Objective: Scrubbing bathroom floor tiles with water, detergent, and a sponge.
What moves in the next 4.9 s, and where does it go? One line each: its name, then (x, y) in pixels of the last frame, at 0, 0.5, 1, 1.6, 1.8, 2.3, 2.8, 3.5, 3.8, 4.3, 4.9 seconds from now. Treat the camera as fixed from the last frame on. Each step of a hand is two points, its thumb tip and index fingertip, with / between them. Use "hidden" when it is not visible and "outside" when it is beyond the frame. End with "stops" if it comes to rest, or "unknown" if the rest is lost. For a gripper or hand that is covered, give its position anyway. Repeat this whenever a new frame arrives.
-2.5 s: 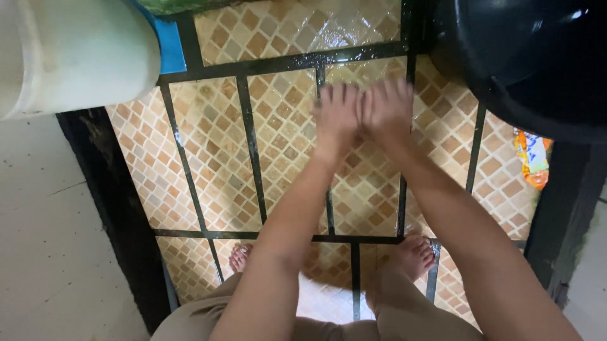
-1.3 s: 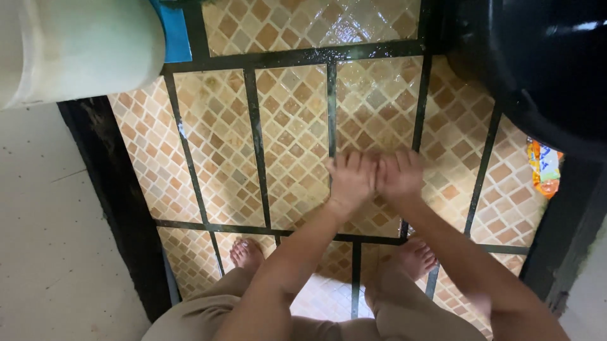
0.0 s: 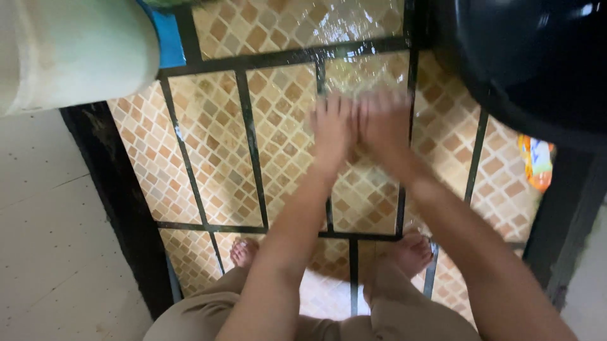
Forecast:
pink scrubbing sponge: (358, 117) (364, 118) (361, 204) (383, 193) (402, 191) (394, 181) (419, 113) (437, 129) (429, 201) (374, 156) (357, 91)
left hand: (355, 116)/(352, 107) (364, 112)/(354, 107) (362, 197)/(357, 188) (380, 180)/(374, 177) (397, 178)/(390, 174) (396, 174)/(387, 167) (404, 123)/(412, 106) (425, 139)/(431, 120) (422, 203)/(434, 184) (365, 162)/(371, 139) (354, 105)/(350, 77)
right hand: (367, 104)/(372, 105) (366, 104)/(373, 111) (364, 197)/(369, 194) (383, 176)/(386, 173) (401, 175)/(404, 179) (397, 171)/(401, 173) (429, 103)/(430, 114) (445, 116)/(445, 127) (435, 187)/(434, 193) (373, 145)/(380, 145) (358, 77)/(367, 73)

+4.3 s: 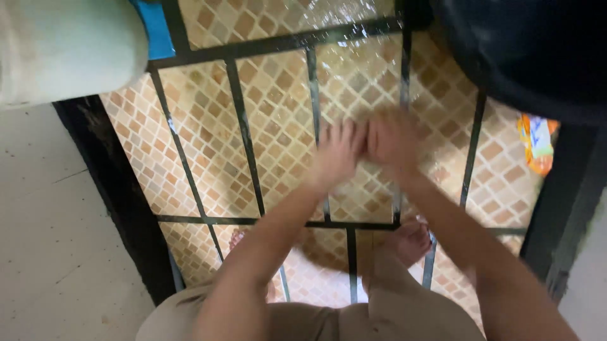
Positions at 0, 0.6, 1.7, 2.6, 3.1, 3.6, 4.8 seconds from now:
pink scrubbing sponge: (366, 138) (346, 70) (351, 173) (355, 156) (342, 135) (336, 96) (356, 171)
left hand: (357, 145)/(362, 121) (343, 86)/(338, 55) (340, 176)/(347, 158) (341, 172)/(350, 142) (341, 144)/(339, 114) (328, 74)/(325, 87) (356, 158)/(347, 163)
right hand: (364, 127)/(372, 127) (346, 55)/(355, 51) (348, 167)/(352, 159) (353, 153)/(360, 148) (339, 119)/(350, 122) (333, 88)/(341, 86) (357, 173)/(359, 171)

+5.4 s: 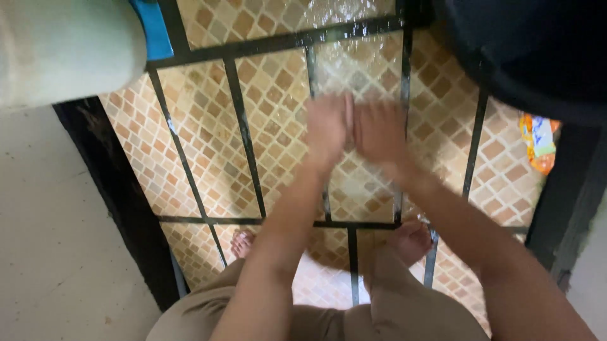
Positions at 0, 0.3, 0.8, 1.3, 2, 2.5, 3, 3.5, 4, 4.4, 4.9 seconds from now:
pink scrubbing sponge: (352, 119) (368, 151) (353, 131) (357, 79) (415, 83) (430, 179) (424, 120) (403, 158) (355, 55) (360, 166) (349, 85)
left hand: (352, 96)/(344, 109) (369, 137)/(362, 141) (352, 111)/(347, 122) (360, 63)/(351, 76) (417, 69)/(407, 81) (432, 157)/(422, 162) (425, 115)/(421, 100) (399, 161)/(406, 136) (349, 62)/(353, 27) (348, 162)/(357, 145) (338, 94)/(345, 68)
right hand: (351, 119)/(358, 108) (368, 155)/(376, 156) (355, 126)/(360, 122) (358, 76)/(369, 80) (416, 79)/(418, 81) (429, 169)/(431, 175) (433, 105)/(433, 110) (412, 143)/(415, 150) (357, 37)/(363, 38) (351, 163)/(358, 146) (349, 74)/(357, 70)

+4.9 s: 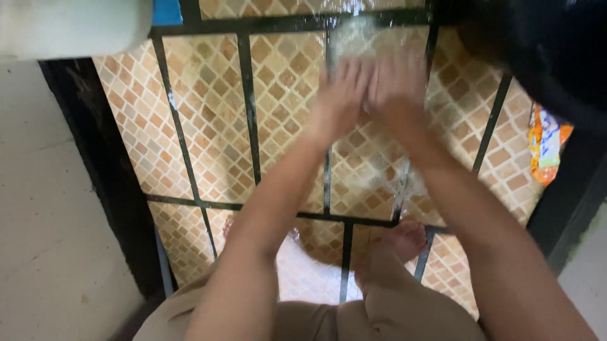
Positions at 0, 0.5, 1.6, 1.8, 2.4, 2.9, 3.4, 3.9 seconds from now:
pink scrubbing sponge: (371, 81) (366, 97) (369, 87) (368, 72) (420, 91) (407, 165) (371, 174) (362, 66)
left hand: (358, 90)/(369, 64) (361, 85)/(356, 84) (366, 74)/(359, 81) (368, 60)/(358, 72) (427, 79)/(412, 76) (409, 152)/(399, 150) (370, 157)/(364, 160) (360, 55)/(353, 64)
right hand: (372, 70)/(380, 68) (369, 89)/(374, 91) (374, 81)/(380, 89) (371, 69)/(375, 77) (432, 85)/(426, 93) (409, 160)/(414, 171) (373, 156)/(382, 166) (368, 61)/(372, 67)

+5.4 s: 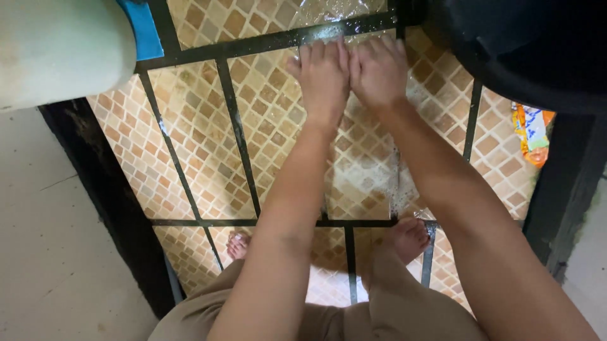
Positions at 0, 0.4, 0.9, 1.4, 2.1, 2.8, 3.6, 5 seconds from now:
pink scrubbing sponge: (349, 64) (381, 171) (381, 101) (400, 87) (358, 87) (361, 128) (313, 100) (259, 101)
left hand: (346, 48)/(340, 58) (375, 150)/(368, 158) (376, 80)/(371, 89) (399, 78)/(390, 82) (352, 72)/(346, 84) (354, 114)/(347, 119) (309, 86)/(307, 86) (241, 82)/(242, 92)
right hand: (356, 53)/(362, 58) (378, 161)/(384, 164) (382, 86)/(389, 96) (404, 81)/(408, 92) (359, 76)/(371, 86) (366, 126)/(374, 133) (307, 92)/(318, 106) (258, 94)/(270, 97)

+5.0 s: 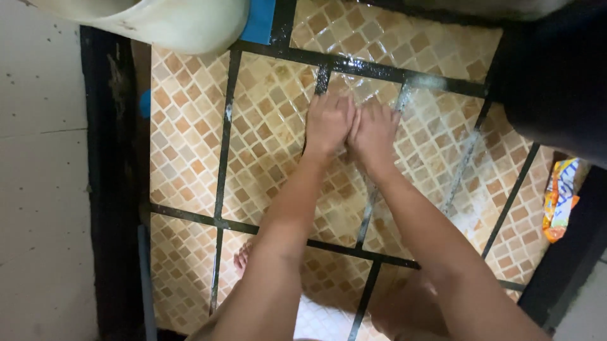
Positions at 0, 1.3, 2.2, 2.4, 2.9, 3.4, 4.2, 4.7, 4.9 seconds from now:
pink scrubbing sponge: (354, 124) (350, 162) (348, 185) (346, 186) (363, 90) (353, 147) (331, 155) (288, 138) (278, 88)
left hand: (352, 102)/(344, 111) (353, 148)/(343, 156) (353, 167)/(343, 170) (348, 171)/(338, 172) (364, 70)/(354, 82) (351, 130)/(347, 135) (293, 142)/(296, 130) (271, 141)/(275, 125) (269, 117)/(271, 99)
right hand: (355, 117)/(359, 124) (354, 160)/(355, 172) (345, 177)/(349, 176) (344, 184)/(349, 183) (366, 80)/(371, 89) (356, 138)/(358, 149) (336, 146)/(335, 142) (301, 147)/(289, 123) (291, 110)/(280, 73)

